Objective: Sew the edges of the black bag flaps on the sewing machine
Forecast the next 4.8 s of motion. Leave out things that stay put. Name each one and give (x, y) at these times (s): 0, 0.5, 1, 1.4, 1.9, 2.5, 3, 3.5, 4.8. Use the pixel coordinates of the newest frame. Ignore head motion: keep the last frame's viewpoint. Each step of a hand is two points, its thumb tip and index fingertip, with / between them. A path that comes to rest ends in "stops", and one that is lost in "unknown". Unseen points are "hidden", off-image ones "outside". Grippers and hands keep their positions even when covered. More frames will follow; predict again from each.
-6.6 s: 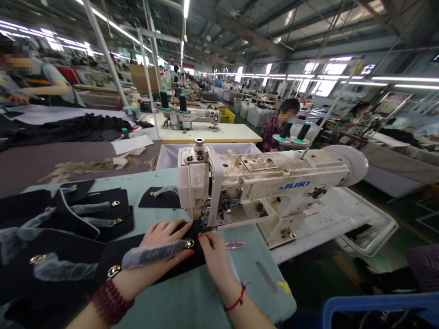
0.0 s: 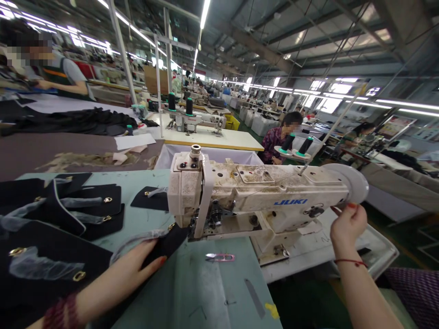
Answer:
black bag flap with plastic-wrapped handle: (147, 255) (152, 269) (162, 288) (176, 285) (175, 276) (176, 276) (175, 273) (175, 278) (137, 294)
left hand: (165, 255)/(166, 239) (186, 229)/(194, 221) (187, 231)/(188, 236) (188, 231)/(193, 235) (184, 229)/(183, 236) (157, 248)/(159, 230) (177, 247)/(176, 233) (179, 230)/(186, 224) (145, 260)/(131, 238)
right hand: (359, 199)/(347, 198) (223, 257)/(218, 256) (185, 236)/(187, 255) (187, 236)/(190, 251) (188, 242)/(194, 257) (189, 242)/(191, 256) (195, 249)/(196, 264) (338, 158)/(344, 166) (353, 167)/(356, 166)

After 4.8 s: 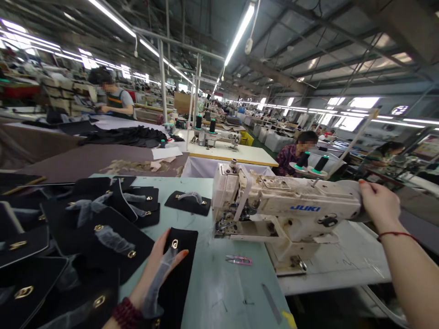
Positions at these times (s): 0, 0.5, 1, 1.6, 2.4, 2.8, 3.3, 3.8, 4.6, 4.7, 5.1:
black bag flap with plastic-wrapped handle: (170, 278) (173, 301) (197, 207) stops
black bag flap with plastic-wrapped handle: (82, 303) (82, 303) (76, 304) (170, 295) (171, 263) (195, 221) (201, 215) (201, 215) (202, 214) (202, 213) (200, 210)
left hand: (182, 247)/(170, 229) (180, 270)/(176, 242) (80, 318)/(84, 295) (158, 299)/(164, 287) (166, 271)/(171, 267) (197, 222)/(197, 219) (202, 216)/(202, 214) (200, 225)/(200, 226) (202, 226)/(202, 227) stops
right hand: (365, 187)/(369, 186) (196, 288)/(193, 280) (184, 255)/(185, 248) (199, 309)/(182, 292) (194, 282)/(201, 293) (212, 239)/(212, 257) (216, 231)/(211, 247) (216, 231)/(210, 245) (216, 229)/(208, 241) (219, 233)/(211, 245) (334, 216)/(327, 216)

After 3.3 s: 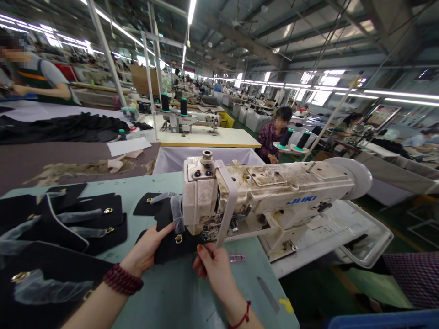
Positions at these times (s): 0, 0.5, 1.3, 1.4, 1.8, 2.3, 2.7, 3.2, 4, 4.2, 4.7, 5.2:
black bag flap with plastic-wrapped handle: (174, 230) (174, 232) (175, 230) (175, 229) (172, 226) (172, 224) (172, 224) (171, 226) (164, 237) (163, 236) (163, 240) (162, 261)
left hand: (181, 224)/(181, 219) (179, 238)/(180, 235) (181, 238)/(183, 238) (181, 238)/(183, 238) (181, 237)/(185, 237) (181, 237)/(184, 239) (180, 238)/(184, 237) (181, 240)/(183, 239) (181, 252)/(181, 246) (181, 251)/(181, 244) (181, 256)/(182, 246) (189, 265)/(186, 254)
right hand: (200, 243)/(197, 258) (199, 243)/(196, 257) (199, 240)/(192, 252) (203, 245)/(196, 256) (335, 204)/(324, 202) (334, 152)/(345, 161) (350, 159)/(351, 167) (342, 157)/(347, 165) (352, 163)/(348, 170) (352, 198)/(340, 199) (355, 162)/(353, 167) (351, 183)/(341, 188)

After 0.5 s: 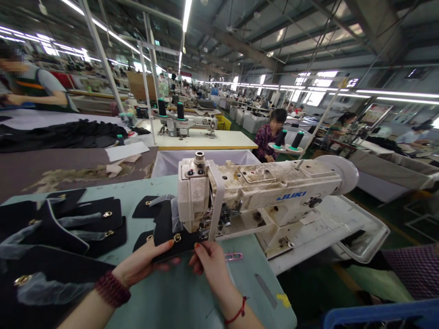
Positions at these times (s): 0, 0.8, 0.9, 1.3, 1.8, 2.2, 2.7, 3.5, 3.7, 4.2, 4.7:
black bag flap with plastic-wrapped handle: (171, 230) (173, 229) (172, 228) (169, 225) (169, 223) (169, 223) (168, 226) (161, 236) (161, 235) (161, 239) (160, 258)
left hand: (176, 237)/(178, 236) (179, 238)/(181, 238) (179, 238)/(181, 238) (179, 237)/(182, 237) (179, 237)/(182, 239) (178, 238)/(182, 238) (178, 240)/(181, 239) (179, 251)/(179, 246) (179, 250)/(179, 244) (179, 255)/(180, 246) (186, 263)/(184, 254)
right hand: (196, 242)/(194, 256) (196, 239)/(190, 251) (200, 243)/(194, 255) (322, 199)/(313, 198) (323, 151)/(334, 160) (338, 157)/(340, 165) (331, 155)/(336, 163) (339, 161)/(337, 168) (341, 194)/(331, 196) (343, 160)/(342, 165) (339, 179)/(331, 185)

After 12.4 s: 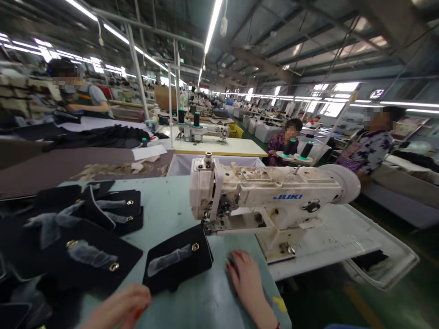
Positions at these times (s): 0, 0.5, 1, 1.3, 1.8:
black bag flap with plastic-wrapped handle: (177, 259) (174, 261) (160, 253) (160, 253) (162, 244)
left hand: (137, 283)/(147, 278) (188, 258)/(181, 235) (188, 251)/(193, 231) (188, 251)/(192, 232) (189, 241)/(192, 225)
right hand: (232, 266)/(229, 256) (201, 243)/(200, 250) (202, 239)/(200, 253) (202, 240)/(200, 253) (202, 232)/(199, 244)

